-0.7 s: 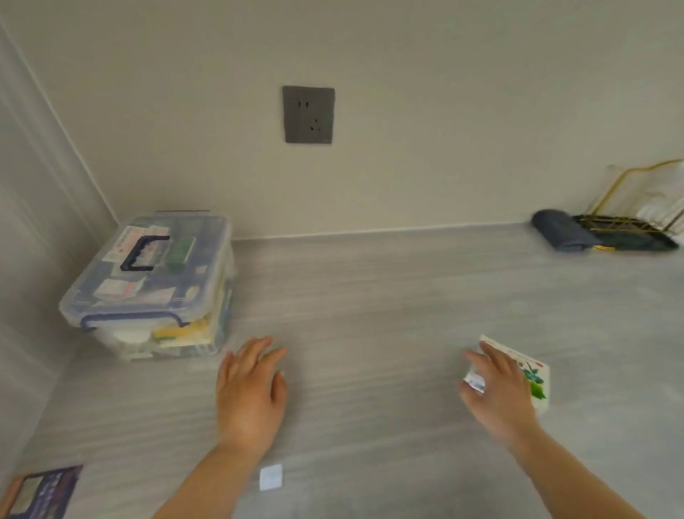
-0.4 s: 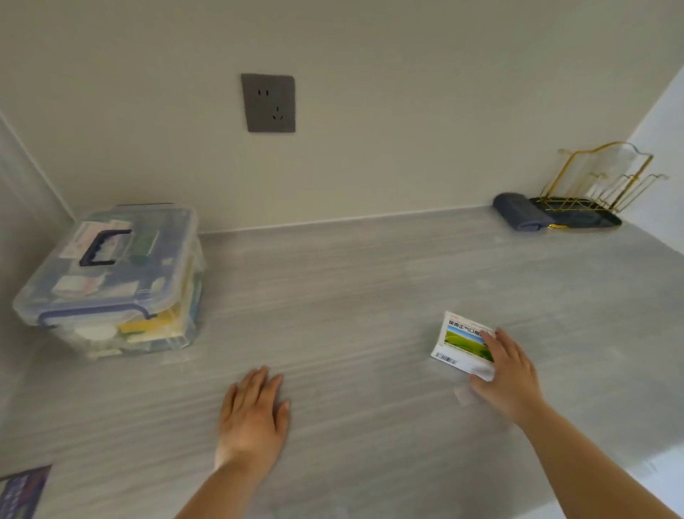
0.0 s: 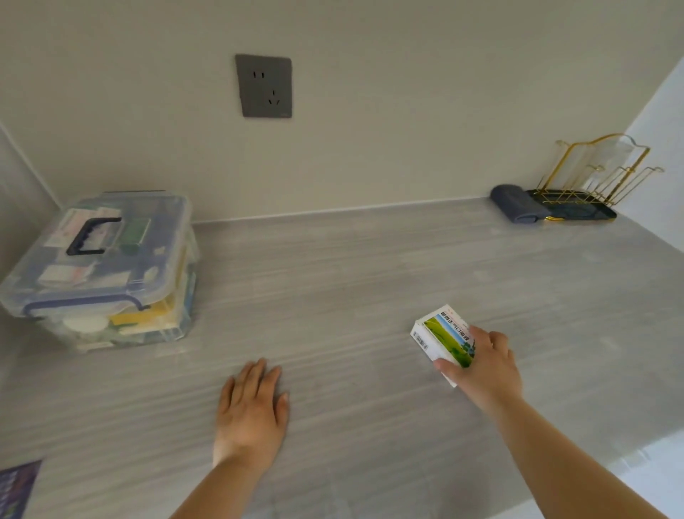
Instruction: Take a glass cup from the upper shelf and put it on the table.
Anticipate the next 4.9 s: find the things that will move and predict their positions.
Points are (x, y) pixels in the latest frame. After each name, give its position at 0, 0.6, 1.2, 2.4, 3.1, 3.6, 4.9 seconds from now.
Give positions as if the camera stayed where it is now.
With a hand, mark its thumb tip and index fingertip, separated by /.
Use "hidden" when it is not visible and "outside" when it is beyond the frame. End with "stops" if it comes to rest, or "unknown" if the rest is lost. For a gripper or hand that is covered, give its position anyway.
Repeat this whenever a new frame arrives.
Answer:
white and green medicine box: (447, 344) (414, 350) stops
clear ribbed glass cup: hidden hidden hidden outside outside hidden (621, 294)
left hand: (282, 382)/(274, 351) (312, 389)/(316, 373) outside outside outside outside (586, 308)/(582, 264)
right hand: (437, 361)/(466, 327) (505, 337)/(497, 332) outside outside outside unknown

